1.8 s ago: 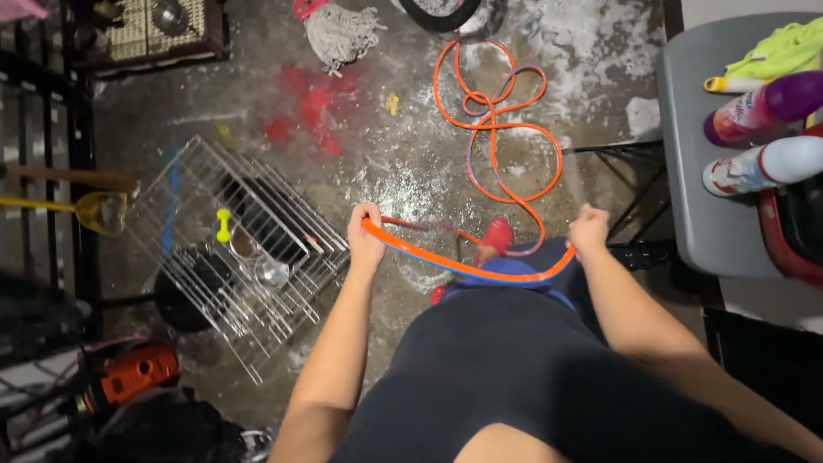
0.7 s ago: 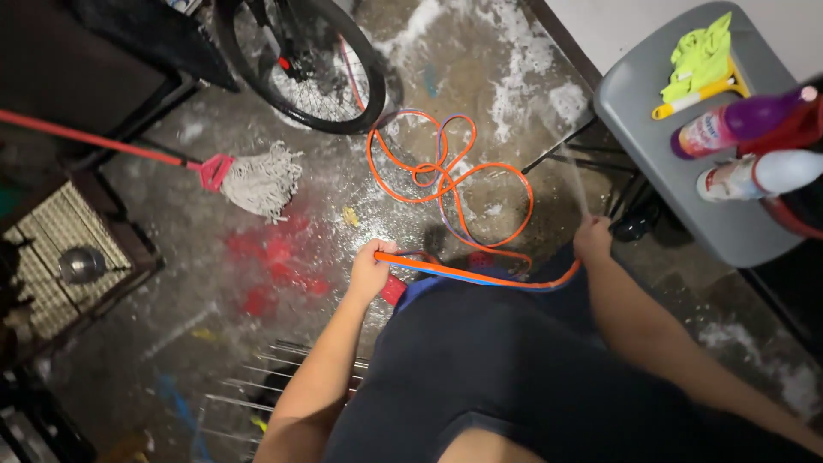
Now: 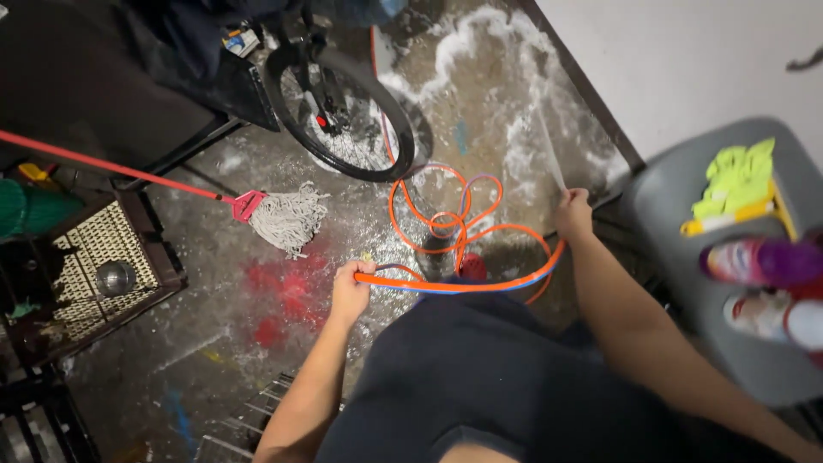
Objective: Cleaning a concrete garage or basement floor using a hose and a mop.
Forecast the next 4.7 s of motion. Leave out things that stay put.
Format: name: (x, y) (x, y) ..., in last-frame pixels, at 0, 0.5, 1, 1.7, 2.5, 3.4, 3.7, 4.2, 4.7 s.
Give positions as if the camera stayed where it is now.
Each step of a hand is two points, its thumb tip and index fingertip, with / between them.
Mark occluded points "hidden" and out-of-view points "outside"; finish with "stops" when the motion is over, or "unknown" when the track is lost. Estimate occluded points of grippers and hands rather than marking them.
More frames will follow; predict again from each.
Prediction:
orange and blue garden hose: (462, 240) (469, 234) (456, 261) (438, 298) (480, 343) (472, 367) (463, 367) (459, 361) (454, 367)
left hand: (371, 266)/(369, 270) (402, 251)/(397, 256) (386, 290)/(389, 287) (380, 330)/(373, 333) (412, 438)/(406, 437) (404, 444)/(397, 443) (393, 434)/(388, 434) (390, 412)/(383, 415) (376, 414)/(369, 417)
right hand: (566, 190)/(573, 193) (557, 234)/(566, 234) (546, 282)/(555, 281) (545, 349)/(553, 348) (581, 430)/(588, 430) (592, 406)/(602, 403) (588, 394)/(598, 390) (585, 378)/(595, 374) (565, 358)/(576, 353)

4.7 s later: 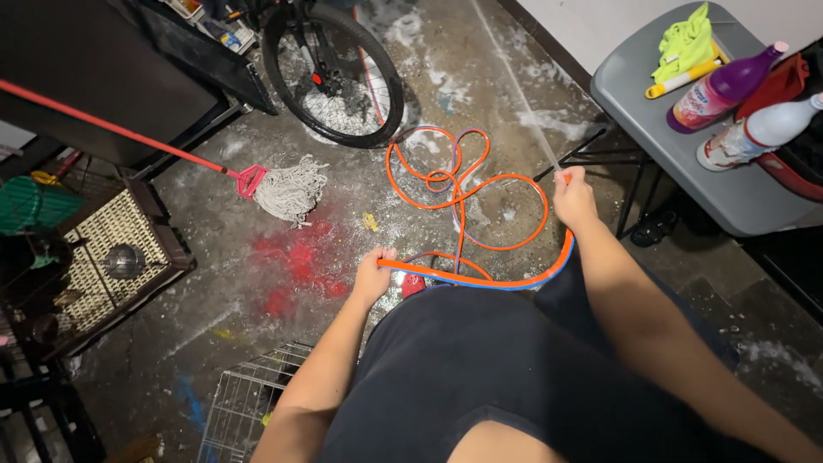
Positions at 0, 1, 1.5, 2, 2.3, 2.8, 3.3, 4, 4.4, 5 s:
orange and blue garden hose: (460, 199) (472, 207) (489, 211) (445, 213) (415, 214) (333, 226) (316, 217) (277, 136) (256, 128) (218, 89)
left hand: (394, 251)/(388, 262) (401, 285)/(397, 293) (433, 298)/(425, 305) (372, 339)/(370, 351) (334, 347)/(336, 357) (226, 339)/(232, 346) (177, 323)/(190, 330) (163, 199)/(171, 207) (162, 193)/(169, 197) outside
right hand: (558, 174)/(567, 174) (552, 253)/(561, 254) (606, 252)/(614, 255) (492, 261)/(498, 255) (442, 237)/(450, 231) (340, 212)/(350, 207) (301, 171)/(314, 166) (255, 92)/(267, 89) (240, 76)/(253, 76) (185, 87)/(201, 86)

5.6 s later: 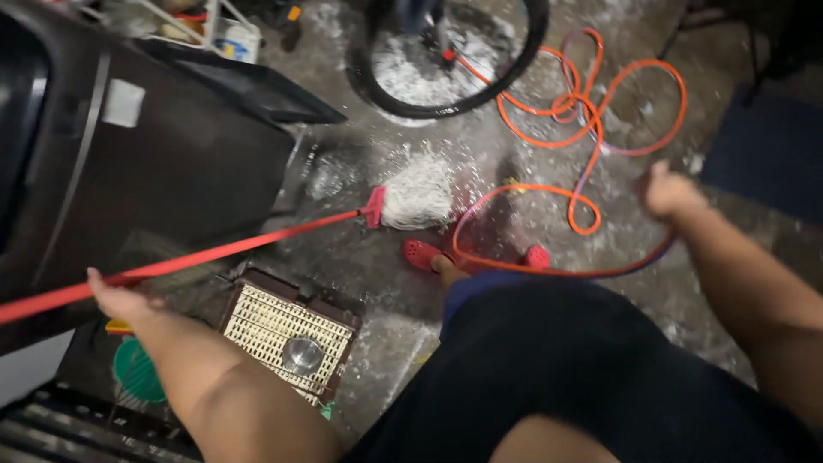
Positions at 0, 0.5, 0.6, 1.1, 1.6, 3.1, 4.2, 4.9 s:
orange and blue garden hose: (593, 122) (659, 129) (678, 126) (749, 123) (763, 44) outside outside outside
string mop with red handle: (257, 240) (372, 217) (418, 206) (721, 95) outside outside outside outside
left hand: (87, 270)/(109, 262) (333, 188)/(340, 199) (411, 173)/(411, 189) outside/(736, 27) outside outside outside outside
right hand: (644, 174)/(661, 173) (707, 189)/(719, 186) (766, 172)/(777, 168) outside outside outside outside outside

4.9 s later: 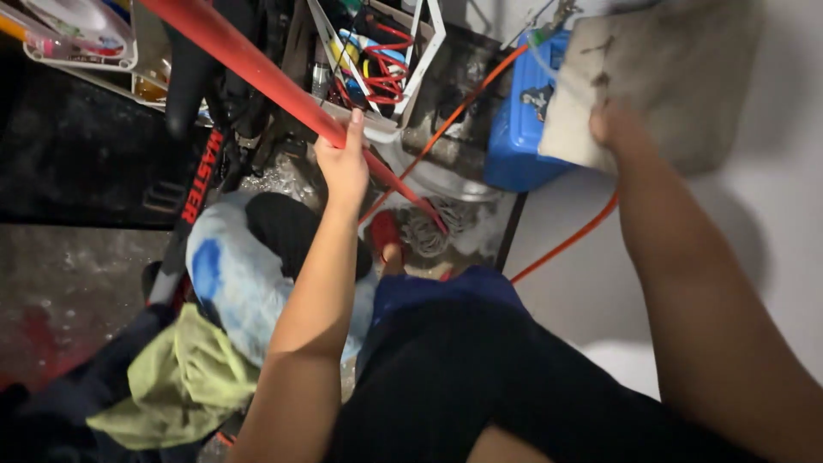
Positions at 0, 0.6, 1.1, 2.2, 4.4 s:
orange and blue garden hose: (572, 239) (548, 150) (539, 128) (510, 188) outside
string mop with red handle: (328, 129) (410, 101) (434, 83) (329, 159) outside
metal faucet handle: (566, 8) (573, 5) (571, 6) outside hidden
left hand: (357, 115)/(359, 130) (408, 91)/(394, 99) (446, 77)/(430, 82) (400, 162)/(402, 175) outside
right hand: (597, 104)/(609, 105) (567, 22)/(579, 17) (564, 11)/(575, 14) (571, 138)/(586, 133) (90, 114)/(108, 123)

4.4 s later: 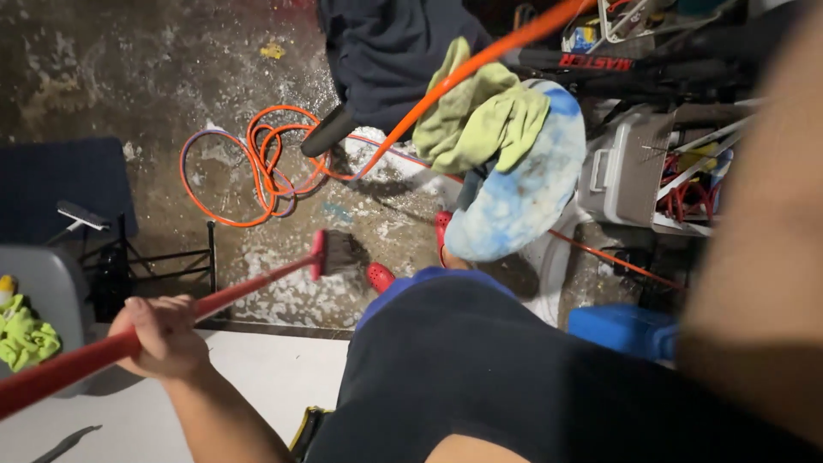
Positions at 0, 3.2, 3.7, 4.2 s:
orange and blue garden hose: (309, 167) (240, 156) (270, 144) (262, 149)
string mop with red handle: (193, 313) outside hidden hidden
left hand: (132, 304)/(168, 330) outside unknown
right hand: outside (261, 185)/(274, 185) (260, 155)/(277, 153) (267, 170)/(266, 171)

